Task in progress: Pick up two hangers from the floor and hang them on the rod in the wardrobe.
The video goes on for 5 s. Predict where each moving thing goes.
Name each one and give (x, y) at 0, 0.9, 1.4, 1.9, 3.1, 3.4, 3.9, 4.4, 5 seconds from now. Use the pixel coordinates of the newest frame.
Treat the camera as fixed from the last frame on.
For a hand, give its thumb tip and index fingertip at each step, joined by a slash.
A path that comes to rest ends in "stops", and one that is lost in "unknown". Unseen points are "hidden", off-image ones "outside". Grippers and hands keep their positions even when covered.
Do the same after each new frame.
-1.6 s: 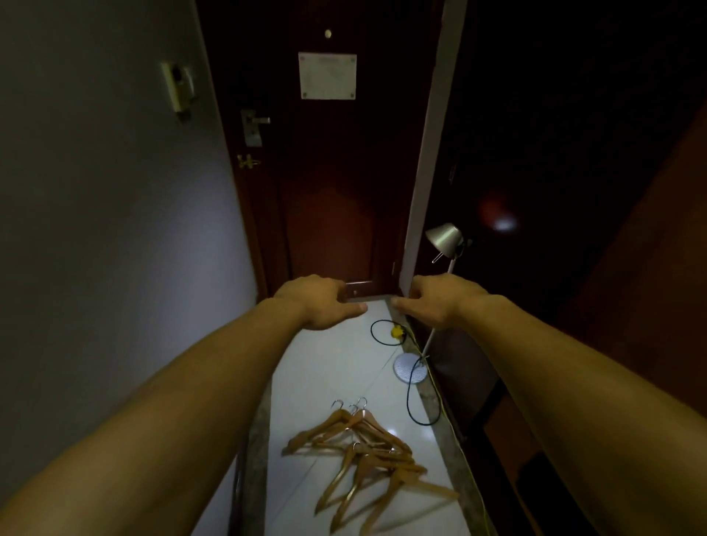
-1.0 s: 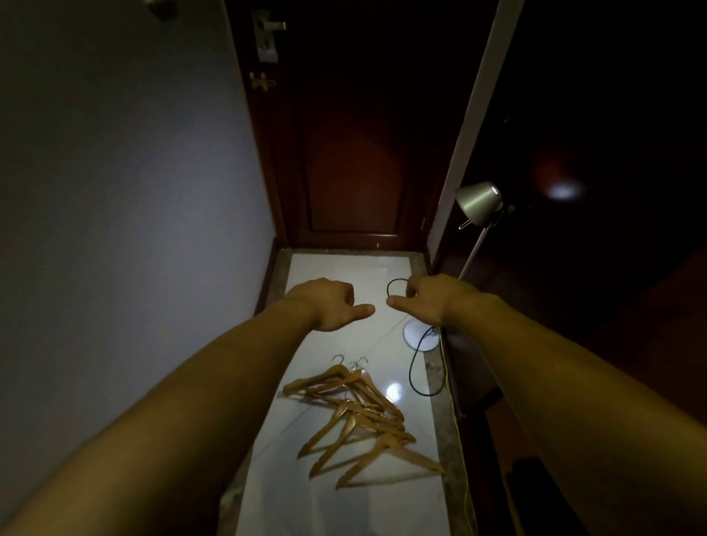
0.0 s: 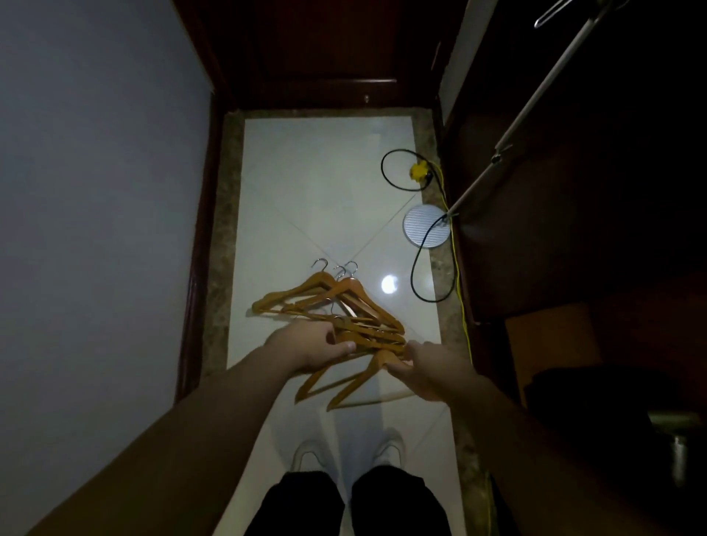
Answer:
pair of wooden hangers: (370, 360) (370, 360) (371, 352) (375, 356) (347, 347) (347, 347) (350, 349) (350, 334) (362, 291)
left hand: (356, 342)/(333, 344) (350, 340)/(340, 341) (366, 339)/(357, 341) (382, 359)/(375, 355) (334, 340)/(334, 338) (345, 354)/(335, 337) (342, 350)/(334, 334) (341, 338)/(333, 317) (342, 296)/(337, 264)
right hand: (388, 362)/(400, 360) (368, 353)/(378, 353) (379, 358)/(387, 348) (386, 366)/(390, 354) (351, 345)/(350, 332) (351, 344)/(352, 332) (365, 352)/(363, 337) (367, 345)/(369, 336) (386, 313)/(389, 288)

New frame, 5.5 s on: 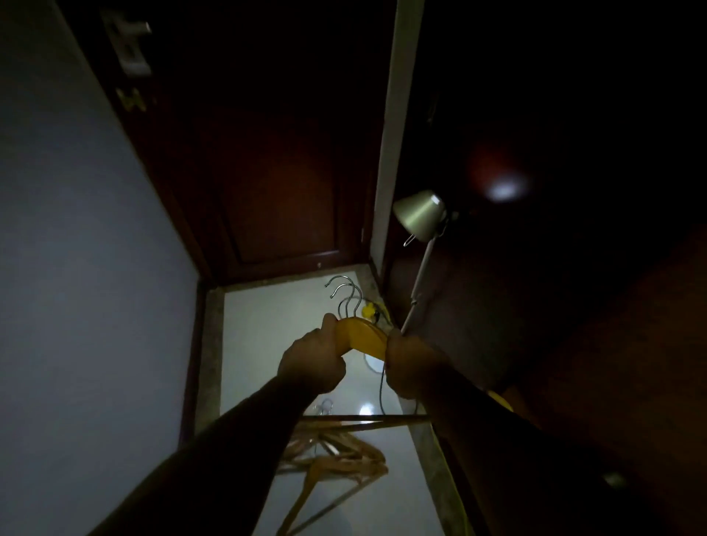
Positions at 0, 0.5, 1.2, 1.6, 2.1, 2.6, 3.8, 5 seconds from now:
pair of wooden hangers: (362, 345) (478, 230) hidden hidden hidden hidden hidden hidden
left hand: (338, 353)/(334, 328) (434, 241)/(434, 186) unknown
right hand: (390, 358)/(394, 346) (509, 268)/(530, 234) unknown

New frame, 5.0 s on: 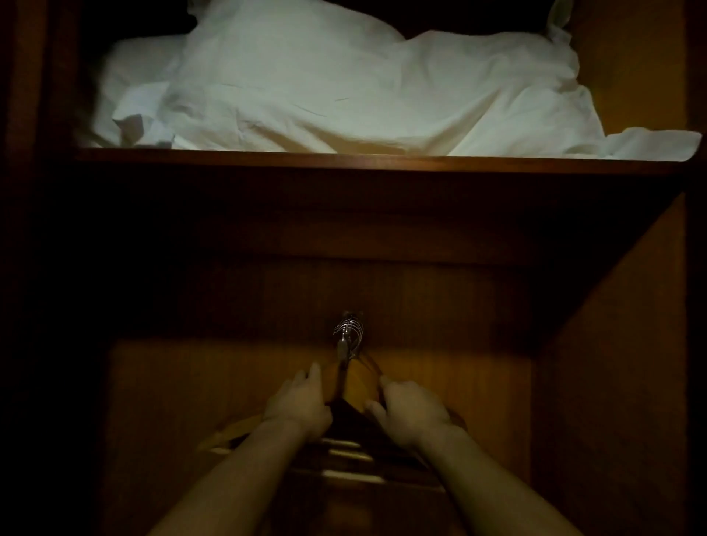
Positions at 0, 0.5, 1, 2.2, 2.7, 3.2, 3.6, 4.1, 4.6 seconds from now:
pair of wooden hangers: (356, 396) (341, 399) (341, 399) hidden hidden hidden hidden hidden hidden
left hand: (330, 406)/(320, 365) (306, 420)/(291, 378) (216, 480)/(197, 427) unknown
right hand: (365, 398)/(379, 393) (340, 416)/(359, 416) (241, 487)/(269, 474) unknown

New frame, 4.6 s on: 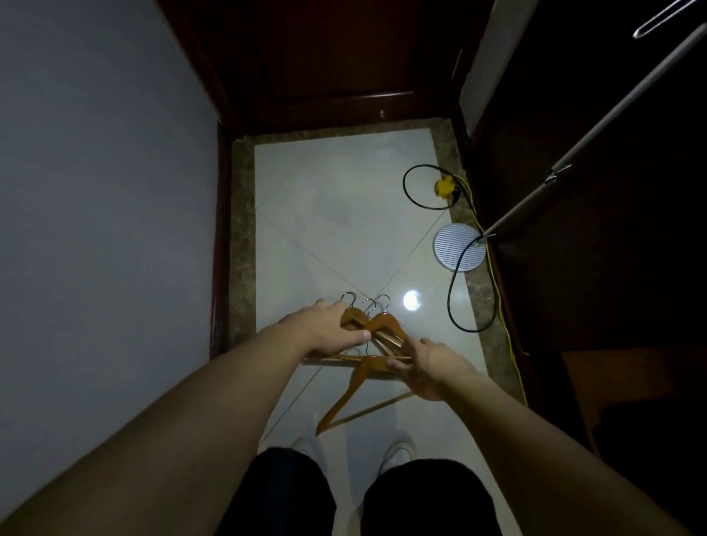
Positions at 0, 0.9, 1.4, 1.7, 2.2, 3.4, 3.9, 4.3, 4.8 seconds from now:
pair of wooden hangers: (376, 354) (376, 354) (376, 354) (378, 346) (379, 341) (382, 326) (387, 321) (401, 284) (459, 156)
left hand: (370, 330)/(348, 301) (375, 344)/(365, 331) (372, 342)/(364, 329) (371, 341)/(365, 337) (371, 318)/(363, 321) (364, 335)/(367, 318) (371, 330)/(371, 313) (380, 291)/(379, 274) (399, 192)/(405, 150)
right hand: (386, 360)/(401, 348) (382, 348)/(392, 339) (382, 364)/(386, 345) (383, 371)/(381, 352) (385, 361)/(381, 349) (388, 332)/(393, 318) (395, 329)/(400, 314) (409, 291)/(419, 283) (444, 184)/(469, 179)

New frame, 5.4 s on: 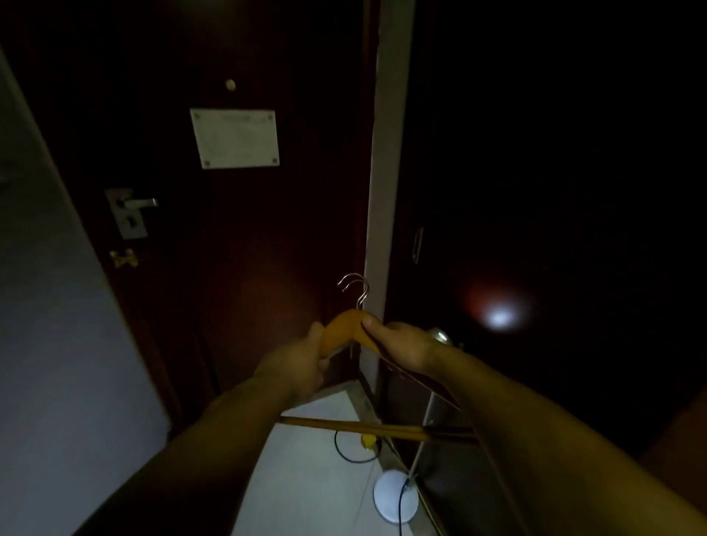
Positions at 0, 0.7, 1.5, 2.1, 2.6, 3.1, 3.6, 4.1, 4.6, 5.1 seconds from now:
pair of wooden hangers: (353, 335) (495, 188) outside hidden hidden outside outside outside outside outside
left hand: (323, 359)/(320, 341) (448, 222)/(438, 179) outside unknown
right hand: (364, 312)/(370, 343) (541, 123)/(541, 193) unknown

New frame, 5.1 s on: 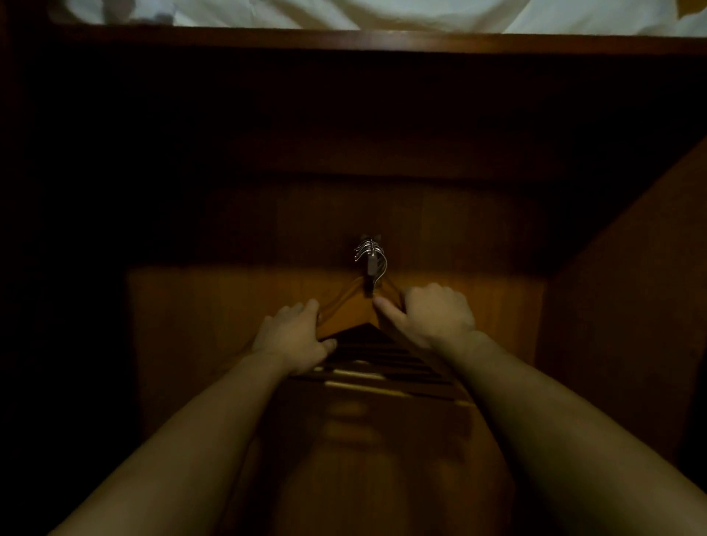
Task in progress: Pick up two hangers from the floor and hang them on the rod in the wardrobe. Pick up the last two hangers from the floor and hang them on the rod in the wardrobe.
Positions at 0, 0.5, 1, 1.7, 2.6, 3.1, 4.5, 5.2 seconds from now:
left hand: (338, 337)/(321, 319) (301, 364)/(285, 325) (208, 398)/(178, 346) unknown
right hand: (376, 294)/(407, 310) (318, 341)/(352, 355) (209, 388)/(247, 370) unknown

